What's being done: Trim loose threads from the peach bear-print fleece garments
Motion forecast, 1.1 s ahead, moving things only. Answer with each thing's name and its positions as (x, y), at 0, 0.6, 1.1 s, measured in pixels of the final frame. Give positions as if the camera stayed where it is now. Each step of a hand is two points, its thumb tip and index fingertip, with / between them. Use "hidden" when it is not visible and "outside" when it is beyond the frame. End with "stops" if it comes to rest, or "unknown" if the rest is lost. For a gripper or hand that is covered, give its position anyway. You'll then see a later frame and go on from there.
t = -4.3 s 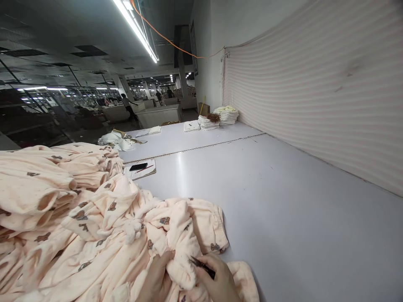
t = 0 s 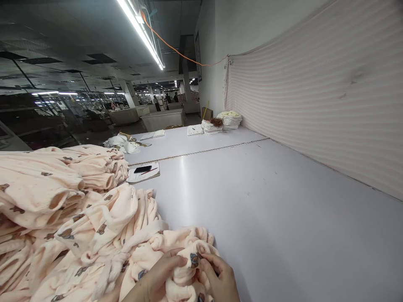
black thread snips: (210, 263) (211, 266) (219, 253)
left hand: (189, 261)/(193, 257) (189, 266)/(191, 265) (186, 263)/(189, 256)
right hand: (201, 258)/(198, 255) (203, 260)/(199, 258) (210, 252)/(211, 242)

